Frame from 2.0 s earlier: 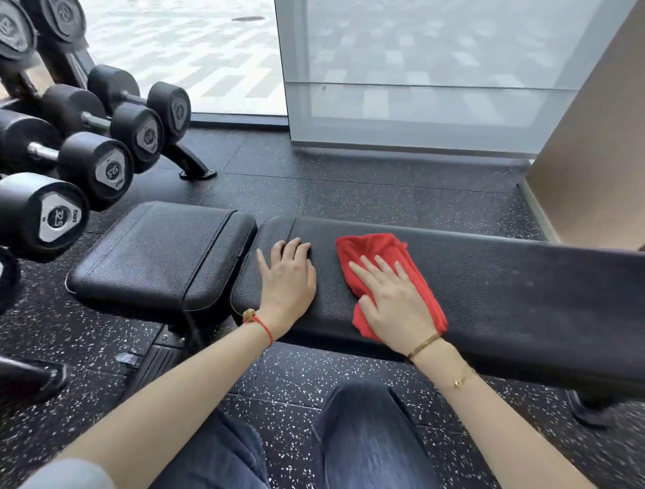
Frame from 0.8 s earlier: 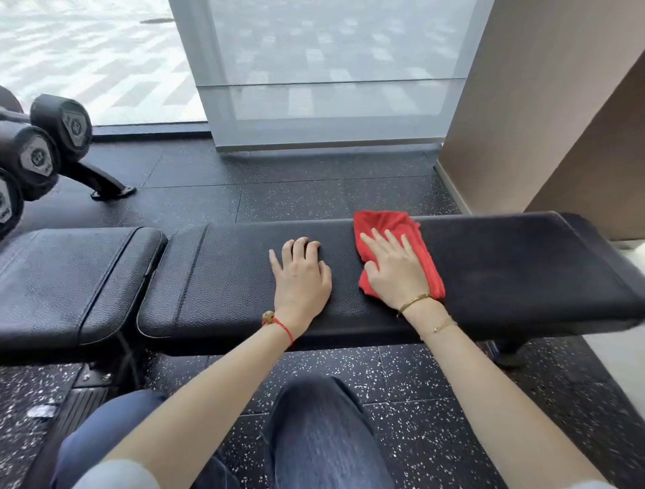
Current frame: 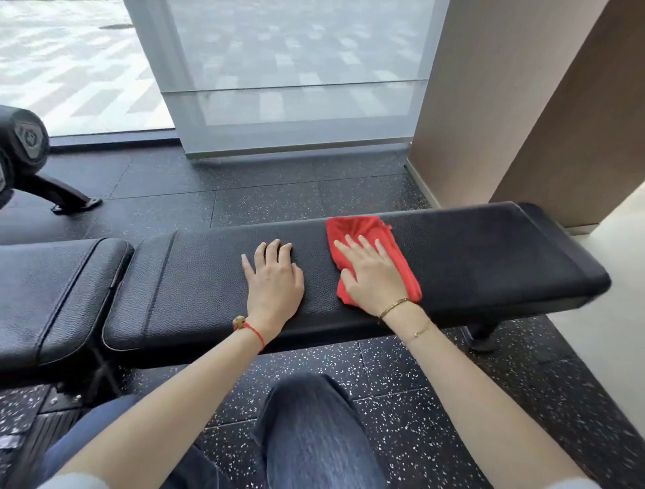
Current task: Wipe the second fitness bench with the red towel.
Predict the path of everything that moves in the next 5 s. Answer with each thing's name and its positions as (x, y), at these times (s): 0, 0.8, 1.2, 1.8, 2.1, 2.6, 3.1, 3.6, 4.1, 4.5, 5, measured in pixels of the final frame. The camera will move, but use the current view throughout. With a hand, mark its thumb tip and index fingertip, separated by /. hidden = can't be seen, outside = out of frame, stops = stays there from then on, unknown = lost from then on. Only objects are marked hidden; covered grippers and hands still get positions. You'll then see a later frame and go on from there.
red towel: (371, 260) (407, 256) (477, 264) (503, 227) (431, 237) (399, 234) (237, 255) (352, 255) (235, 253) (308, 276) (301, 253)
left hand: (293, 265)/(286, 245) (293, 266)/(287, 245) (364, 258)/(361, 238) (379, 262)/(373, 242) (379, 262)/(374, 244) (281, 261)/(278, 244) (166, 277)/(165, 262) (169, 283)/(167, 264) stops
right hand: (345, 270)/(338, 240) (382, 261)/(374, 233) (452, 264)/(453, 236) (479, 222)/(479, 205) (407, 239)/(398, 216) (374, 233)/(367, 212) (210, 269)/(197, 244) (329, 264)/(318, 236) (207, 265)/(198, 240) (285, 290)/(273, 259) (273, 260)/(269, 233)

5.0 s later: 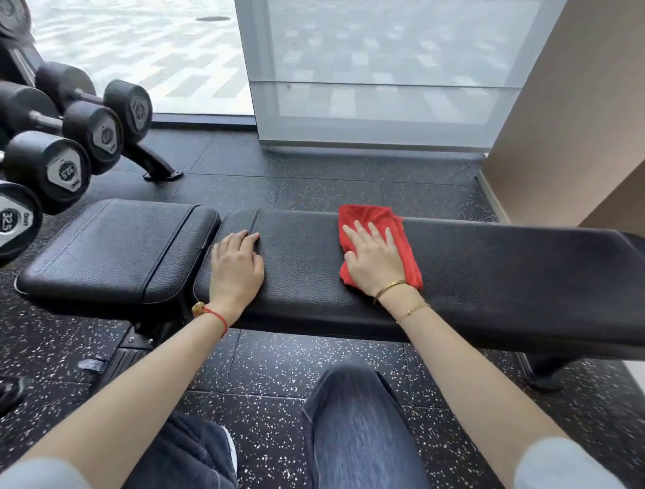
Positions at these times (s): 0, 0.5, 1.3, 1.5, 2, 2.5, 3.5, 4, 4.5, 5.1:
red towel: (377, 248) (456, 282) (557, 273) (500, 251) (520, 278) (435, 239) (371, 255) (410, 273) (369, 253) (426, 238)
left hand: (253, 255)/(252, 236) (330, 260)/(331, 239) (394, 266)/(393, 247) (394, 266)/(392, 249) (394, 266)/(393, 246) (326, 248)/(331, 229) (262, 245)/(264, 231) (306, 249)/(306, 235) stops
right hand: (349, 251)/(347, 224) (430, 283)/(423, 254) (529, 263)/(533, 242) (472, 244)/(473, 223) (494, 275)/(489, 247) (409, 234)/(405, 212) (347, 259)/(341, 232) (387, 282)/(376, 251) (345, 261)/(335, 232) (400, 235)/(396, 213)

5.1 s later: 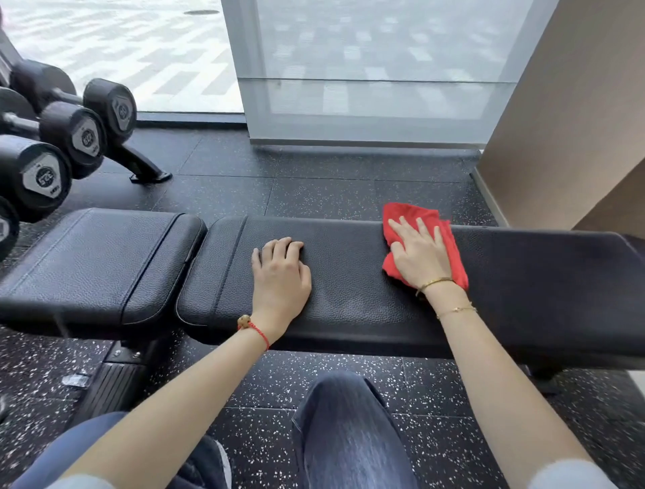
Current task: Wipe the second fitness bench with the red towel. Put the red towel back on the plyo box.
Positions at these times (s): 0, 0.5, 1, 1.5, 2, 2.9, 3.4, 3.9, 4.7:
red towel: (422, 246) (396, 281) (415, 259) (508, 298) (496, 260) (377, 266) (351, 269) (312, 206) hidden
left hand: (298, 264)/(297, 246) (296, 264)/(296, 244) (298, 265)/(297, 245) (357, 266)/(361, 247) (347, 268)/(351, 252) (290, 262)/(295, 248) (293, 260)/(301, 249) (213, 198)/(228, 190) unknown
right hand: (395, 243)/(391, 219) (374, 293)/(360, 259) (385, 261)/(382, 232) (479, 299)/(476, 265) (466, 251)/(467, 228) (372, 260)/(401, 245) (351, 259)/(360, 246) (310, 197)/(321, 181) unknown

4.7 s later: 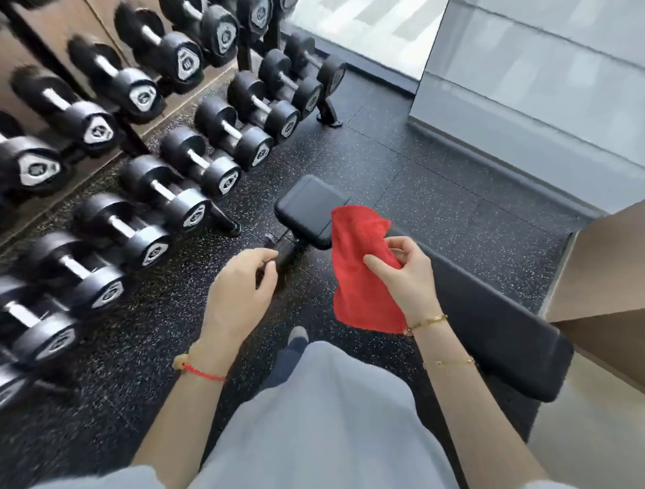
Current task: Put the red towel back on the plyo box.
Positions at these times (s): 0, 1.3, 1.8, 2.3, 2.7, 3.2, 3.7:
red towel: (367, 270) outside outside outside outside outside outside
left hand: (269, 265)/(274, 254) outside outside outside outside outside outside
right hand: (365, 258)/(378, 248) outside outside outside outside outside outside

